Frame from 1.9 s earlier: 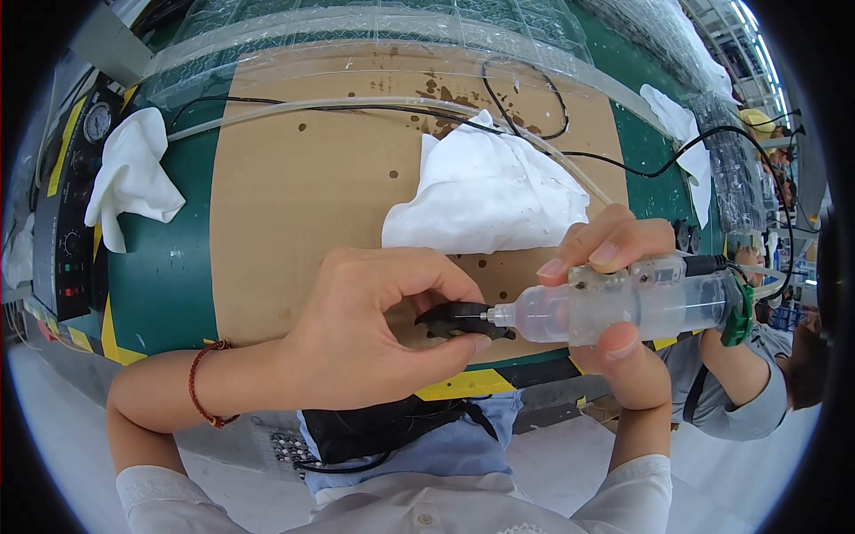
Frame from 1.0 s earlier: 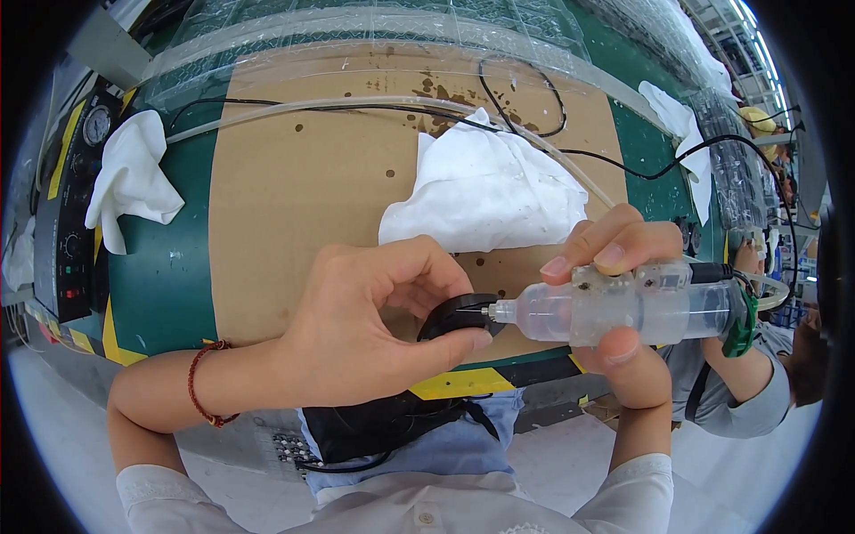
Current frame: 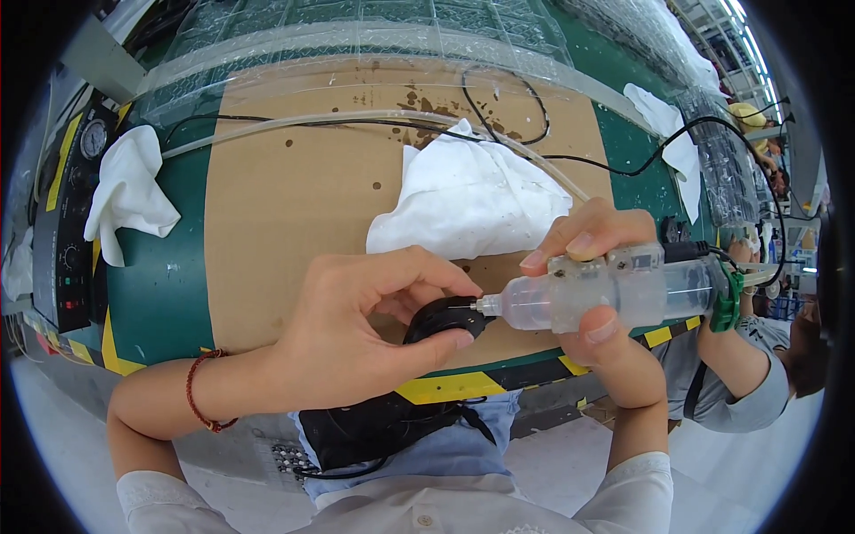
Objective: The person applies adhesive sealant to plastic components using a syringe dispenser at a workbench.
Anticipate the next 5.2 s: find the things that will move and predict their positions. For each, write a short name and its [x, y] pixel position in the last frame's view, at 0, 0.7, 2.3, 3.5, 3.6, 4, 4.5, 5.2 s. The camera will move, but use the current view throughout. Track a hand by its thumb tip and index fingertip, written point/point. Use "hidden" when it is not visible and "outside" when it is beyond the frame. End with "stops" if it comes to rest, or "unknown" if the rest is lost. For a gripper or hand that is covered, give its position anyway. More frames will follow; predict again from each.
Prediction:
left hand: [451, 340]/[460, 293] [455, 335]/[456, 298] [447, 346]/[452, 311] [460, 337]/[447, 307] [461, 337]/[447, 307] [460, 339]/[443, 309] stops
right hand: [592, 367]/[581, 246] [590, 345]/[578, 236] [593, 336]/[566, 242] [600, 331]/[575, 234] [601, 331]/[577, 234] [592, 347]/[571, 242] [594, 338]/[574, 237] [593, 365]/[576, 251]

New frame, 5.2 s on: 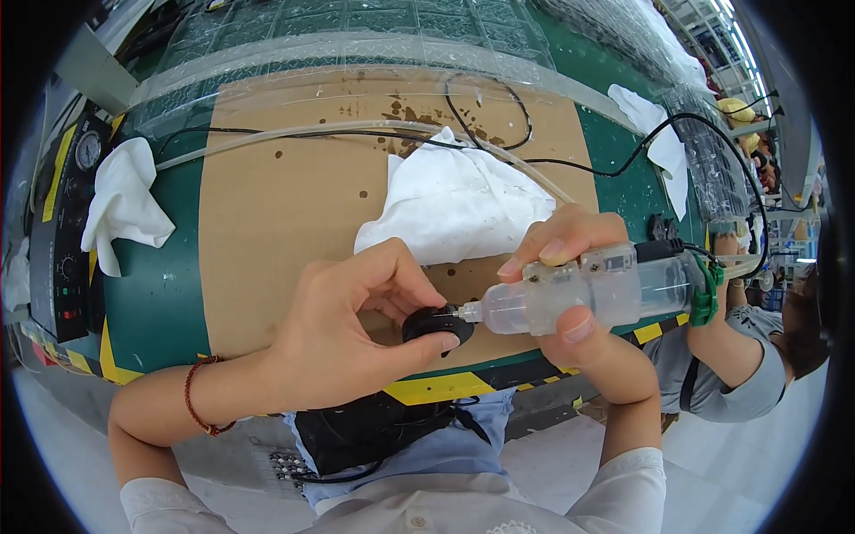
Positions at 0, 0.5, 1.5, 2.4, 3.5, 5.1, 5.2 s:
clear syringe dispenser with green cap: [593, 294] [593, 294] [590, 294] [589, 291] [601, 285] [563, 251] [577, 262]
round black plastic component: [437, 327] [438, 328] [439, 327] [435, 331] [427, 327] [405, 324] [412, 325]
left hand: [450, 340]/[427, 307] [444, 344]/[451, 300] [450, 345]/[442, 304] [446, 347]/[446, 309] [439, 340]/[442, 302] [406, 337]/[404, 287] [416, 337]/[416, 291]
right hand: [575, 359]/[556, 250] [571, 366]/[558, 256] [570, 356]/[550, 250] [565, 356]/[548, 250] [578, 340]/[557, 241] [508, 302]/[523, 245] [512, 298]/[531, 246]

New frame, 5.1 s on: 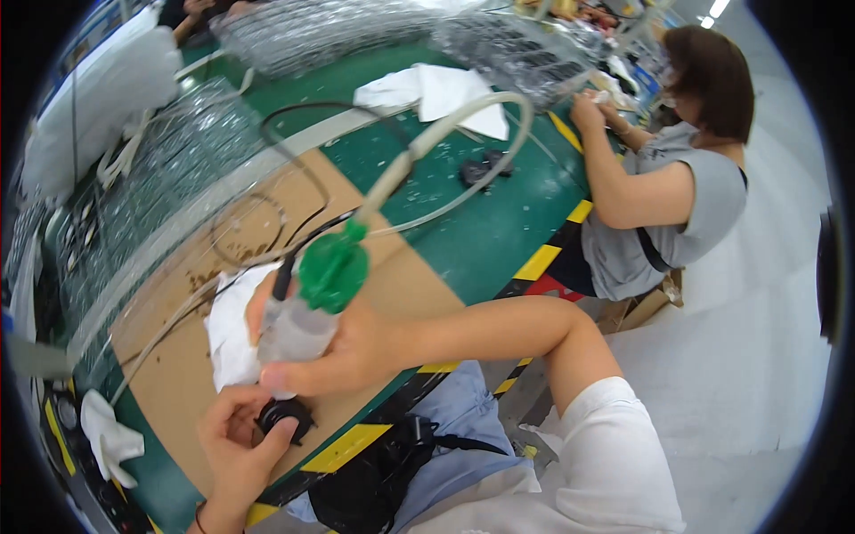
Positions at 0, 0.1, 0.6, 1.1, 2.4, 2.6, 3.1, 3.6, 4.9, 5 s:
clear syringe dispenser with green cap: [305, 315] [321, 314] [323, 321] [311, 334] [312, 335] [310, 337] [308, 337] [308, 340] [331, 329] [331, 330]
left hand: [292, 426]/[267, 395] [299, 423]/[276, 393] [307, 419]/[290, 388] [306, 416]/[294, 387] [304, 418]/[291, 391] [304, 418]/[291, 390] [303, 416]/[290, 391] [303, 420]/[287, 392] [306, 418]/[295, 388] [306, 417]/[295, 388]
right hand: [275, 384]/[270, 337] [282, 378]/[276, 333] [299, 370]/[283, 317] [298, 389]/[283, 322] [307, 389]/[287, 315] [306, 390]/[287, 315] [307, 392]/[285, 315] [308, 401]/[286, 320] [308, 391]/[282, 331] [309, 391]/[282, 332]

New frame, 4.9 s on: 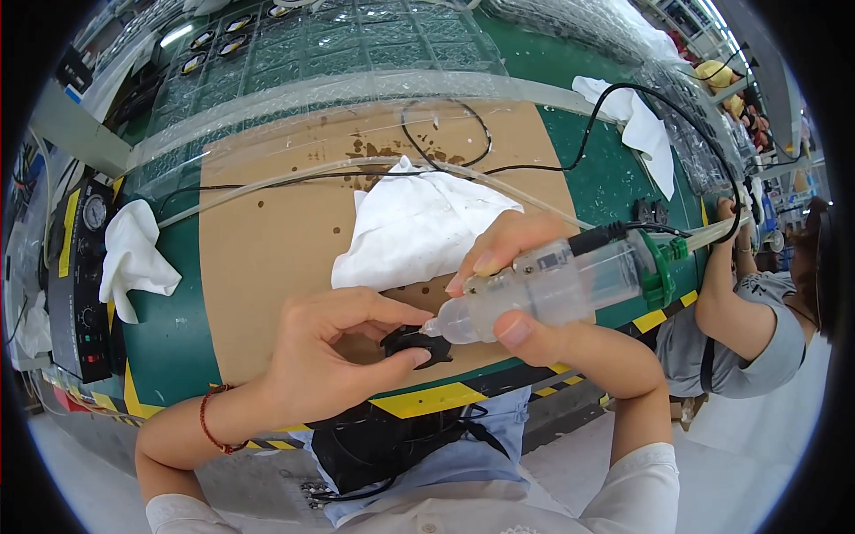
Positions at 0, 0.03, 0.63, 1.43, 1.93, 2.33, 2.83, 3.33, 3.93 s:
clear syringe dispenser with green cap: [556, 288] [555, 289] [545, 280] [520, 269] [520, 266] [521, 266] [534, 276] [553, 290] [558, 288]
left hand: [419, 356]/[426, 319] [419, 355]/[426, 319] [414, 362]/[414, 324] [404, 356]/[388, 305] [404, 355]/[391, 304] [399, 356]/[402, 313] [415, 361]/[409, 323] [426, 361]/[424, 322] [422, 367]/[414, 321]
right hand: [484, 336]/[491, 261] [483, 336]/[491, 261] [473, 336]/[473, 264] [454, 322]/[459, 263] [455, 321]/[461, 262] [454, 320]/[461, 262] [464, 335]/[467, 265] [519, 340]/[497, 253] [525, 338]/[505, 251]

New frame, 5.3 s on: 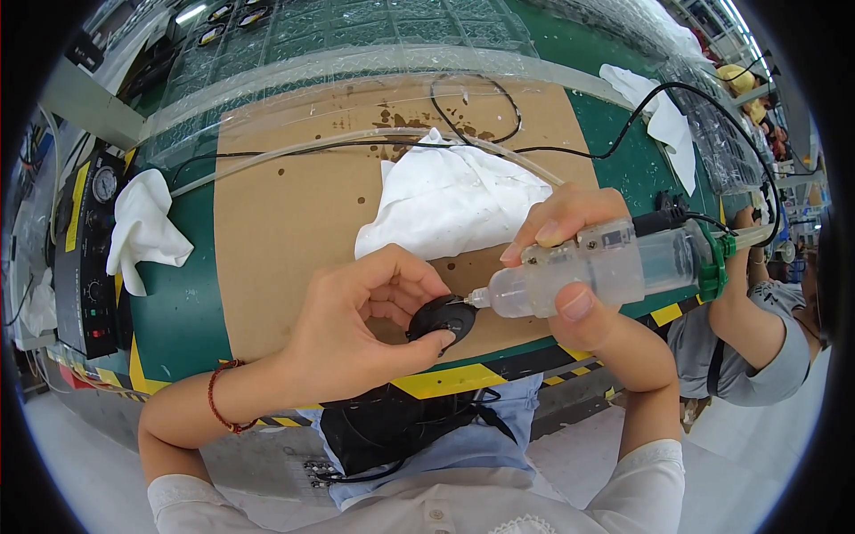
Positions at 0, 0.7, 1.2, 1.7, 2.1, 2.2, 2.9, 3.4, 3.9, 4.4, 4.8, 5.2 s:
right hand: [576, 312]/[556, 223] [580, 305]/[557, 222] [574, 316]/[551, 225] [569, 328]/[552, 228] [572, 327]/[555, 230] [574, 327]/[556, 229] [573, 327]/[557, 230] [575, 326]/[556, 229] [576, 322]/[558, 226] [579, 324]/[560, 229] [573, 327]/[558, 230] [558, 330]/[551, 230]

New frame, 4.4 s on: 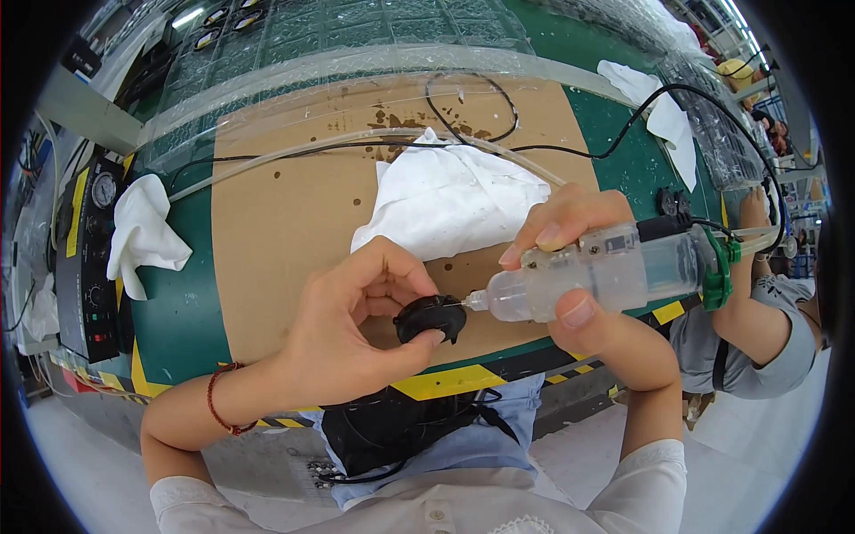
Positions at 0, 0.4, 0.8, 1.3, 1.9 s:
clear syringe dispenser with green cap: [605, 274] [600, 274] [602, 274] [598, 277] [617, 226]
left hand: [435, 339]/[425, 292] [434, 341]/[428, 295] [433, 341]/[444, 298] [433, 340]/[434, 297] [430, 340]/[426, 295]
right hand: [573, 326]/[555, 229] [567, 329]/[552, 230] [553, 332]/[545, 229] [556, 337]/[545, 234] [626, 247]/[559, 186]

